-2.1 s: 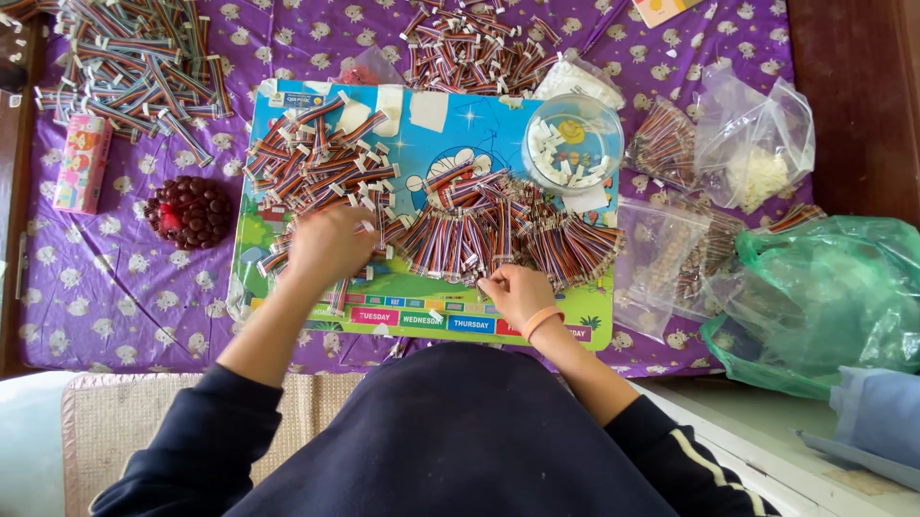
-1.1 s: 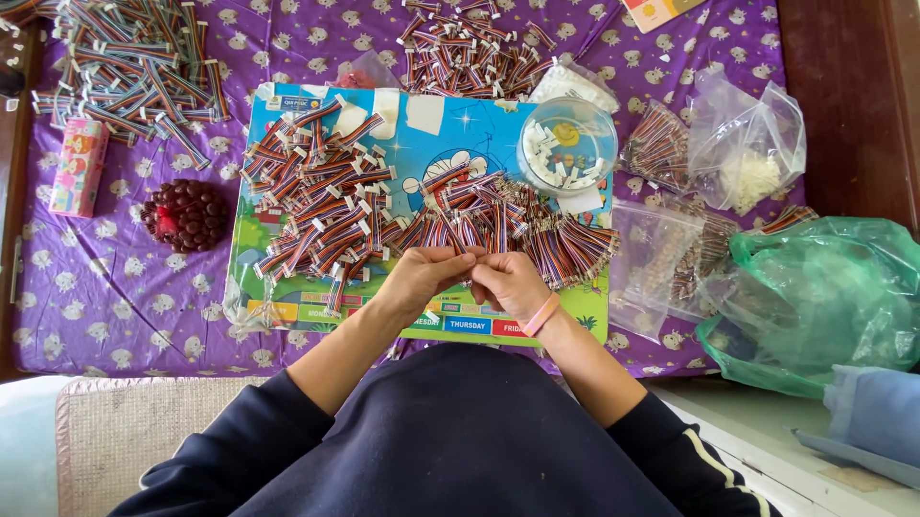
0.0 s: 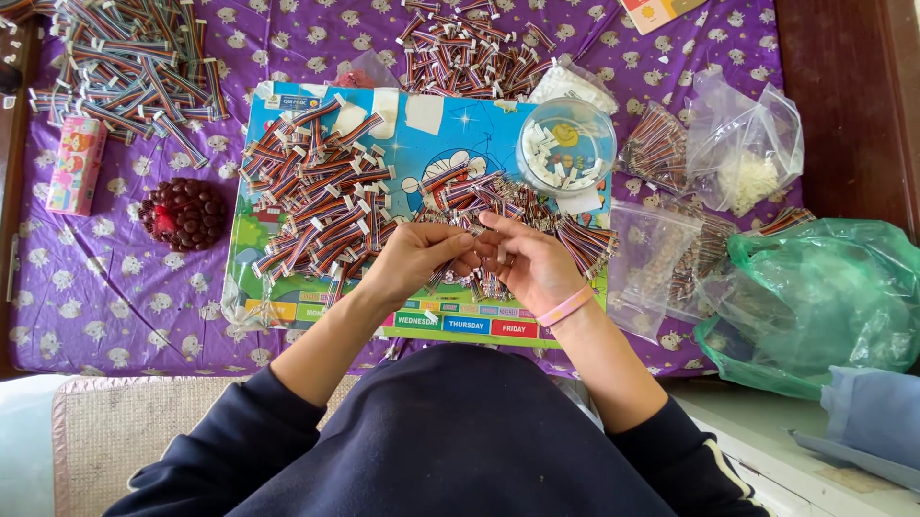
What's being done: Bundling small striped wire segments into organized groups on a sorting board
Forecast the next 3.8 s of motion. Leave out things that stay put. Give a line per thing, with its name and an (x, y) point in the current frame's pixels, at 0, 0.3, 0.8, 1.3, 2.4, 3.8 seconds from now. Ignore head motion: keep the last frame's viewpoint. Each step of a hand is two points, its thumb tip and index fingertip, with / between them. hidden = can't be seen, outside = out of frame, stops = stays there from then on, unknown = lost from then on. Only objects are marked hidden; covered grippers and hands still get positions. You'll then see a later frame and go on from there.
striped ribbon wire segment: (448, 264) (442, 288) (438, 285) (435, 280) (434, 281) (441, 275)
small white plastic connector: (482, 247) (484, 259) stops
left hand: (476, 238)/(482, 246) (478, 267)/(486, 277) (469, 281)/(474, 287) (469, 278)/(472, 284) (470, 276)/(474, 285) (470, 265)/(479, 276)
right hand: (500, 241)/(482, 216) (489, 259)/(482, 244) (499, 265)/(489, 258) (497, 270)/(484, 258) (492, 268)/(483, 256) (486, 264)/(484, 256)

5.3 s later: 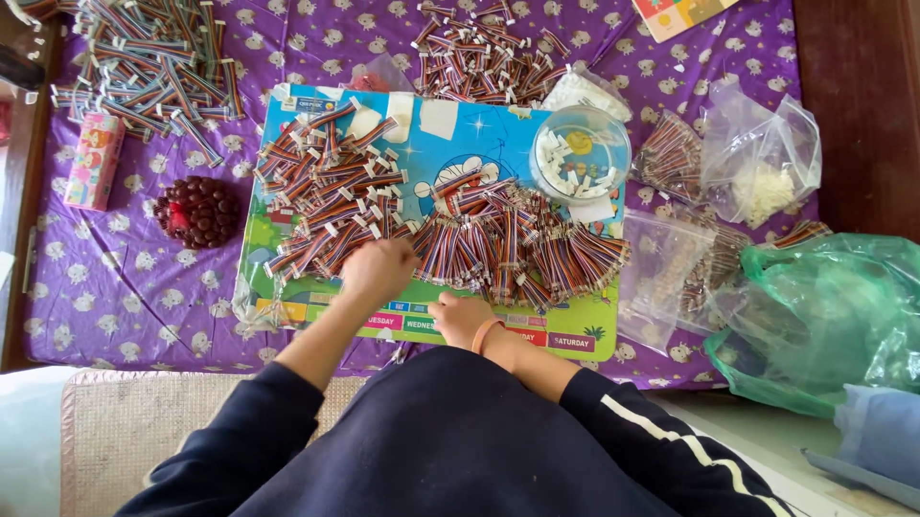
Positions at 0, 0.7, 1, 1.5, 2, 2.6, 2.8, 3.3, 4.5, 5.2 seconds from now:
striped ribbon wire segment: hidden (449, 259) (457, 258) (470, 266) (457, 284) (448, 274) (445, 290) (442, 293) stops
small white plastic connector: (438, 304) hidden hidden hidden hidden (500, 260) (488, 264) (484, 273) stops
left hand: (418, 264)/(414, 262) (453, 246)/(452, 253) (459, 250)/(455, 256) (476, 253)/(477, 265) (479, 264)/(480, 279) (470, 258)/(475, 266) (479, 278)/(483, 285) (472, 281)/(484, 287) (470, 287)/(472, 297) (468, 289)/(472, 293)
right hand: (436, 324)/(433, 315) (464, 265)/(461, 272) (479, 265)/(475, 277) (470, 270)/(466, 278) (481, 239)/(486, 263) (490, 263)/(480, 229) (483, 274)/(476, 248) (484, 289)/(475, 263) (495, 280)/(483, 266) (491, 283)/(481, 269)

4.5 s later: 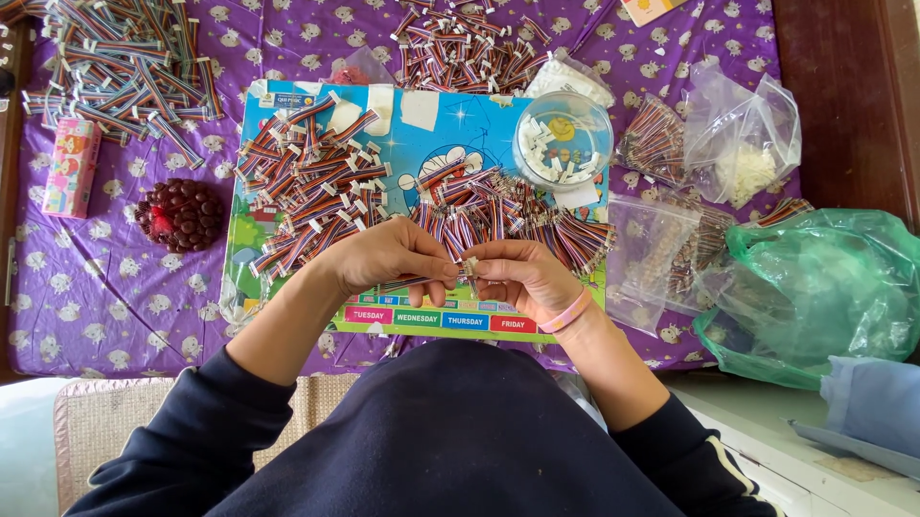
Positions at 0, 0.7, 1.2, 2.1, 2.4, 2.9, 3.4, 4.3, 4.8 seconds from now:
striped ribbon wire segment: (424, 279) (423, 282) (423, 282) (437, 274) (436, 268) (433, 258) (442, 267) (442, 263) (446, 259)
left hand: (454, 276)/(456, 286) (452, 279)/(456, 283) (451, 283)/(456, 285) (461, 269)/(467, 275) (454, 264)/(459, 272) (450, 233)/(456, 256) (464, 241)/(462, 260) (453, 257)/(460, 273) (455, 253)/(463, 271)
right hand: (480, 269)/(468, 255) (476, 273)/(466, 259) (474, 275)/(467, 260) (473, 265)/(471, 252) (465, 268)/(464, 256) (471, 253)/(468, 241) (478, 258)/(473, 247) (466, 258)/(465, 247) (470, 254)/(468, 243)

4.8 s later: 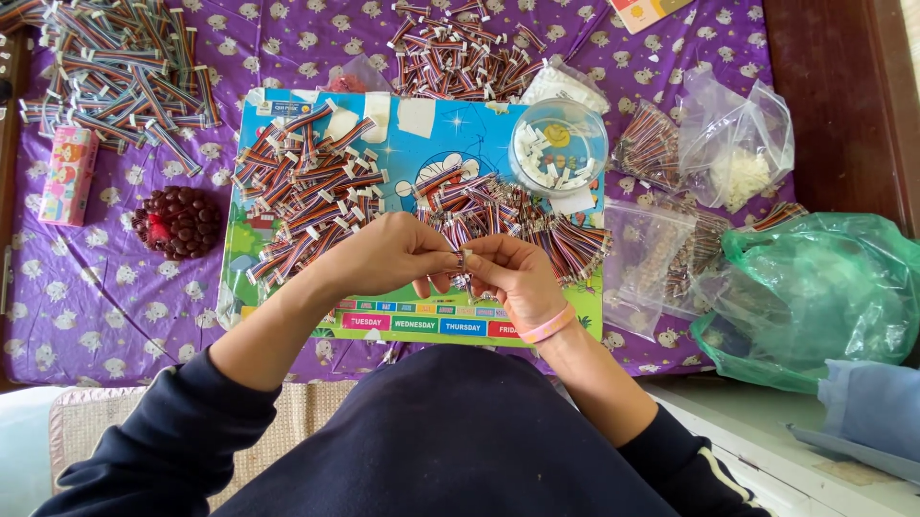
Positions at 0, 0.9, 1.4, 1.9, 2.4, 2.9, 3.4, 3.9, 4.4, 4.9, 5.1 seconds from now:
striped ribbon wire segment: (443, 266) (450, 249) (454, 249) (452, 250) (361, 237) hidden hidden hidden hidden hidden hidden
striped ribbon wire segment: hidden hidden hidden hidden hidden (410, 236) (451, 238) (447, 244) (451, 275) (440, 273) (435, 288)
small white plastic connector: hidden hidden hidden hidden hidden (520, 264) (495, 262) (464, 259) (467, 255) (469, 250) (476, 263)
left hand: (451, 260)/(460, 278) (454, 252)/(439, 258) (453, 253)/(445, 259) (453, 257)/(443, 264) (389, 252)/(386, 245) (417, 259)/(409, 262) (460, 252)/(460, 242) (449, 215)/(464, 220) (478, 252)/(482, 260) (465, 258)/(474, 259) (467, 273)/(475, 276)
right hand: (466, 260)/(465, 249) (471, 247)/(470, 239) (470, 247)/(470, 240) (469, 253)/(467, 245) (522, 294)/(521, 284) (521, 270)/(515, 269) (462, 261)/(455, 265) (473, 271)/(464, 274) (478, 231)/(470, 238) (485, 249)/(471, 238) (477, 250)/(471, 256)

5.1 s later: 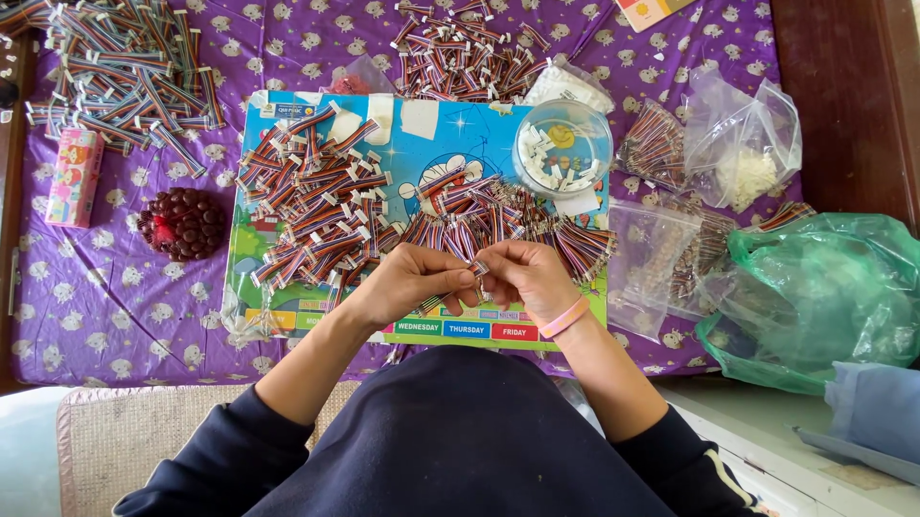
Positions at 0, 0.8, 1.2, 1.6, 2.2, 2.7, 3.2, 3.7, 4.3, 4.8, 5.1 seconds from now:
small white plastic connector: (480, 267) (478, 276) (476, 277) (480, 276) (476, 277) (474, 279) (472, 286) (474, 291) (468, 287) stops
left hand: (471, 278)/(480, 280) (469, 287)/(480, 288) (461, 289)/(467, 294) (462, 285)/(468, 291) (459, 287)/(467, 294) (459, 292)/(465, 297) (454, 295)/(461, 302) (457, 299)/(465, 304) (453, 298)/(457, 304) (458, 292)/(467, 299) (458, 285)/(468, 294)
right hand: (482, 254)/(476, 260) (480, 282)/(470, 267) (490, 280)/(475, 267) (493, 280)/(479, 266) (488, 281)/(474, 265) (488, 284)/(474, 270) (482, 291)/(471, 275) (484, 295)/(472, 278) (476, 293)/(468, 277) (477, 290)/(472, 277) (463, 287)/(463, 273)

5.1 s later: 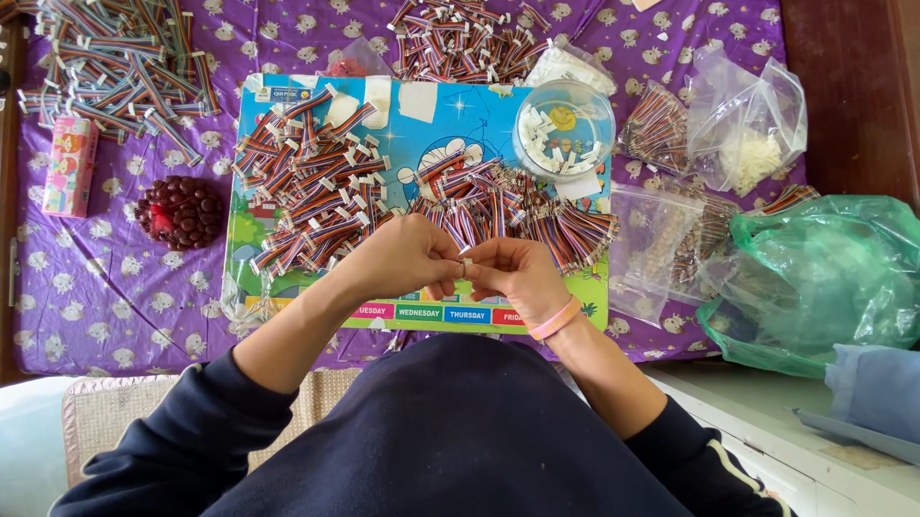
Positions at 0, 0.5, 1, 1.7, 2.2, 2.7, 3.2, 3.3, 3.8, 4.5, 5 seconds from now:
striped ribbon wire segment: (440, 270) (442, 261) (447, 262) (449, 254) (336, 224) hidden hidden hidden hidden hidden hidden
striped ribbon wire segment: (441, 165) (441, 165) (441, 165) (441, 165) (441, 165) (441, 165) (441, 165) (442, 167) (426, 144) (442, 198) (440, 220)
small white plastic connector: (466, 266) (469, 253) (469, 252) (468, 247) hidden hidden hidden hidden hidden hidden hidden
left hand: (458, 269)/(469, 278) (460, 263)/(472, 277) (461, 243)/(461, 267) (454, 248)/(460, 272) (357, 225)/(355, 225) (377, 211)/(380, 206) (415, 171)/(414, 172) (428, 166)/(421, 157) (421, 146)/(417, 144) (453, 208)/(462, 230) (442, 213)/(457, 217)
right hand: (463, 272)/(463, 258) (468, 259)/(467, 247) (474, 257)/(472, 245) (468, 257)/(466, 247) (565, 161)/(553, 156) (515, 107)/(534, 112) (532, 81)/(535, 125) (564, 66)/(546, 111) (527, 110)/(519, 118) (441, 237)/(437, 237) (472, 220)/(461, 229)

